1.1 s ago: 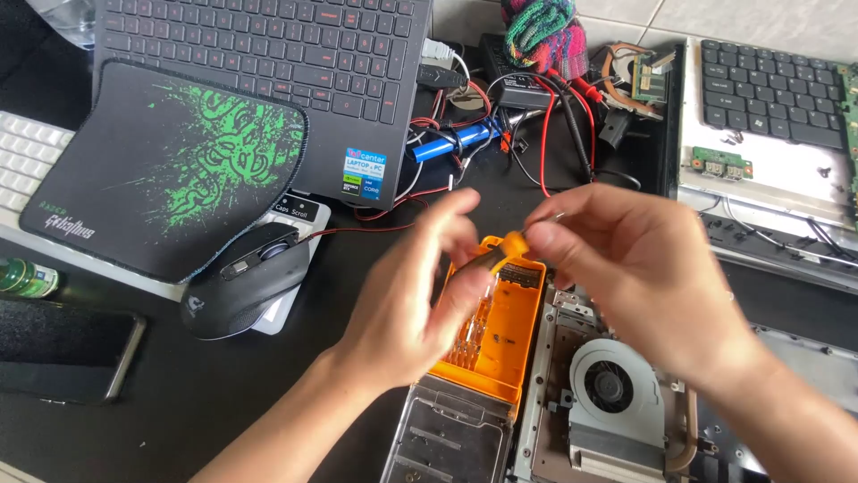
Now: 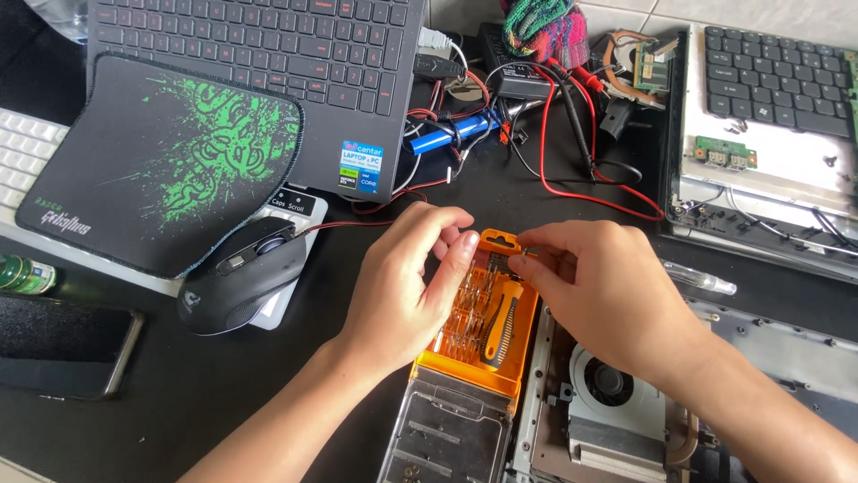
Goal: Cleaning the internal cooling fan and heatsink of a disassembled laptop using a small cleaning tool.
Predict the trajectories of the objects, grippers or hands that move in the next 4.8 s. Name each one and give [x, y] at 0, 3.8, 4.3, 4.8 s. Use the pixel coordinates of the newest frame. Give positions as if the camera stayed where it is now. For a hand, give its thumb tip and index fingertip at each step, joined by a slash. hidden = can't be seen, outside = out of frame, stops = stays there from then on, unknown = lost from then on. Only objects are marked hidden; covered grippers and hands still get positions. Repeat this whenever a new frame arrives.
small clear spray bottle: [697, 279] [771, 299] outside outside
left hand: [471, 242]/[470, 231] [717, 293]/[723, 307] outside outside

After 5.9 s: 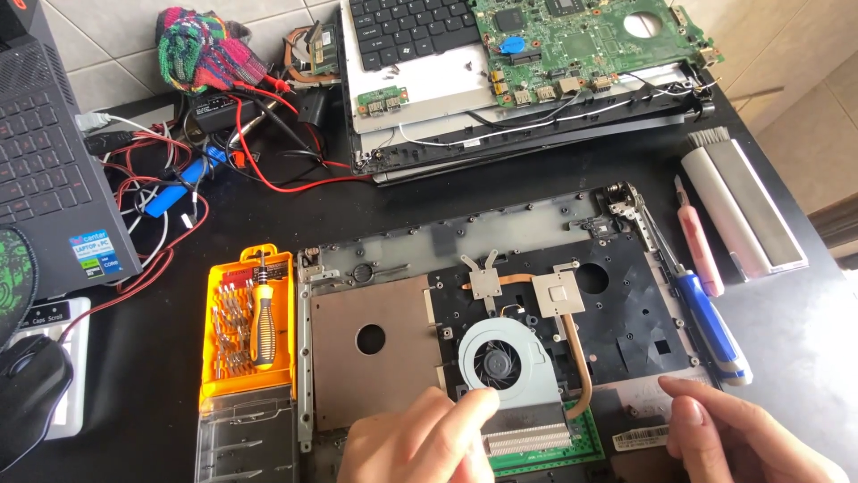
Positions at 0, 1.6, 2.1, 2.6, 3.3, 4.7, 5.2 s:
right hand: [668, 407]/[650, 401] [670, 409]/[654, 398] [672, 405]/[655, 397] [671, 405]/[653, 398] [660, 396]/[644, 391] [648, 394]/[642, 383] unknown

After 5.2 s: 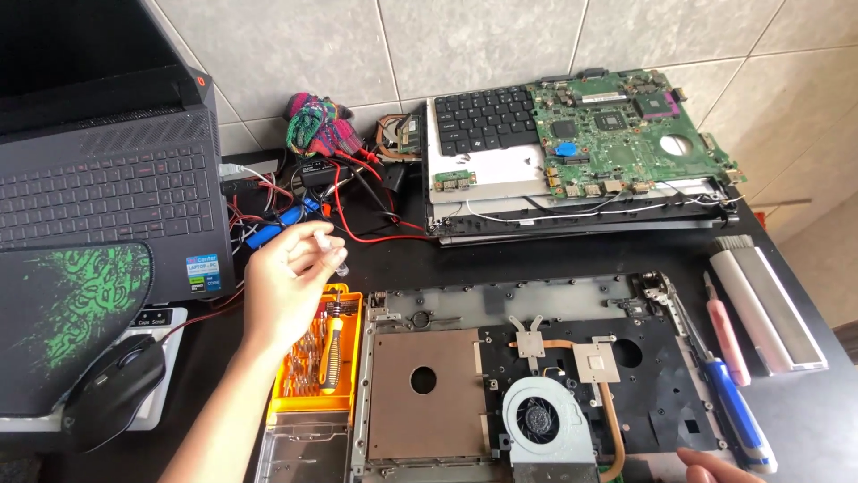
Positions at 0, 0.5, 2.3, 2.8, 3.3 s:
pink pen-shaped cleaning tool: [725, 334] [725, 334] [714, 417] [712, 474] [694, 446]
left hand: [344, 254]/[334, 229] [341, 292]/[297, 238] unknown

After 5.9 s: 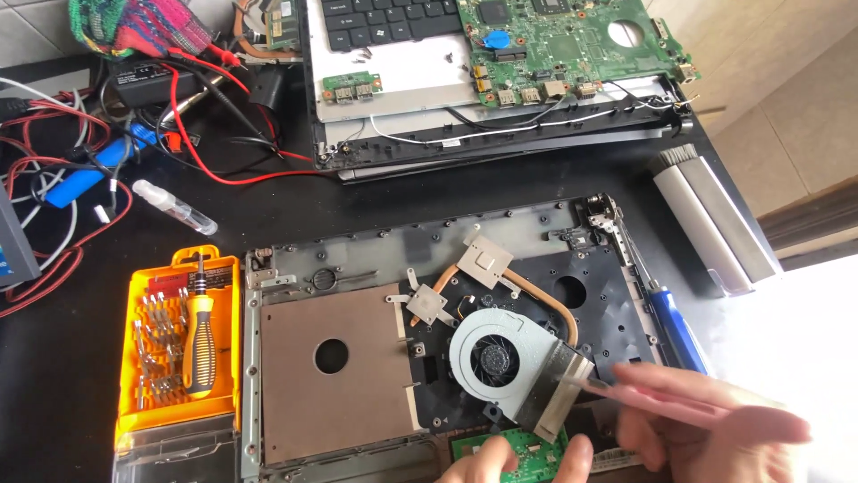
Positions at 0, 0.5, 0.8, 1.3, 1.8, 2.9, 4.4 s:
pink pen-shaped cleaning tool: [690, 409] [690, 390] [694, 408] [696, 433] [714, 435] [749, 420] [653, 331]
laptop cooling fan with copper heatsink: [497, 360] [497, 360] [497, 360] [497, 360] [497, 360] [505, 367] [485, 392]
right hand: [734, 388]/[643, 368] [662, 390]/[626, 348] [655, 379]/[638, 364] [639, 384]/[635, 410] [652, 376]/[636, 401] [729, 376]/[697, 390] [589, 308]/[587, 342]

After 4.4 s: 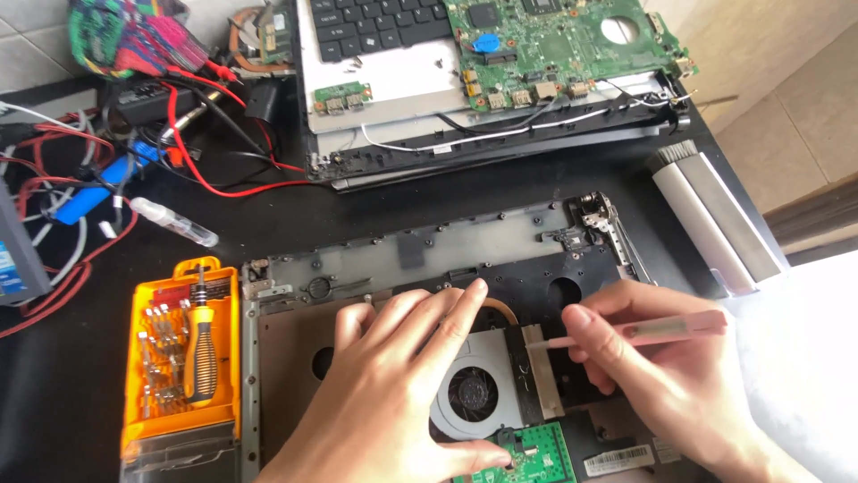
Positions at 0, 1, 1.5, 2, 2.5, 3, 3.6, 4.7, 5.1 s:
right hand: [572, 309]/[573, 342] [566, 315]/[574, 365] [562, 317]/[570, 364] [561, 323]/[571, 367] [551, 303]/[556, 345] [557, 310]/[563, 352] [554, 303]/[560, 348] [560, 286]/[558, 333] [568, 310]/[569, 356]

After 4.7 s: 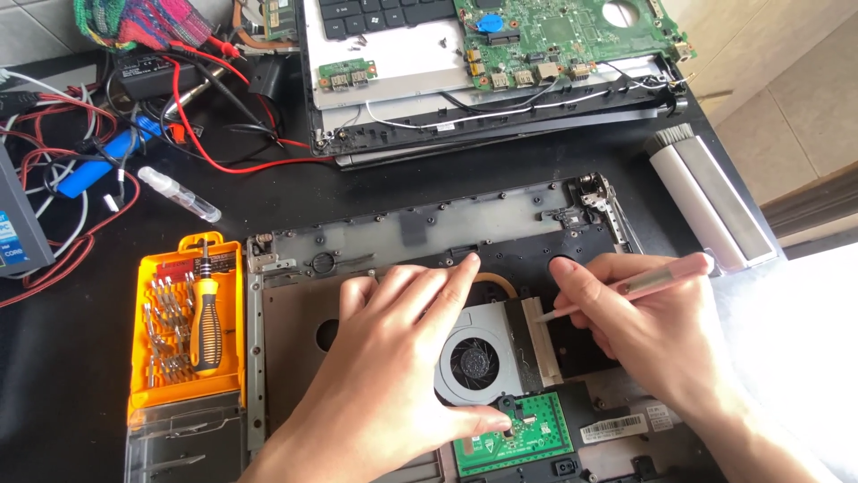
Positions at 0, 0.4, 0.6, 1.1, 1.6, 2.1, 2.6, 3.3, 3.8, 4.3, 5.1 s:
pink pen-shaped cleaning tool: [633, 287] [642, 300] [641, 301] [640, 317] [634, 324] [587, 285] [594, 283] [618, 337] [633, 346] [640, 363] [645, 398]
right hand: [561, 260]/[558, 307] [568, 284]/[568, 330] [562, 288]/[572, 340] [555, 308]/[574, 358] [557, 306]/[569, 357] [520, 264]/[563, 313] [515, 273]/[570, 324] [537, 328]/[595, 381] [548, 329]/[581, 374] [565, 332]/[567, 367] [566, 355]/[586, 394]

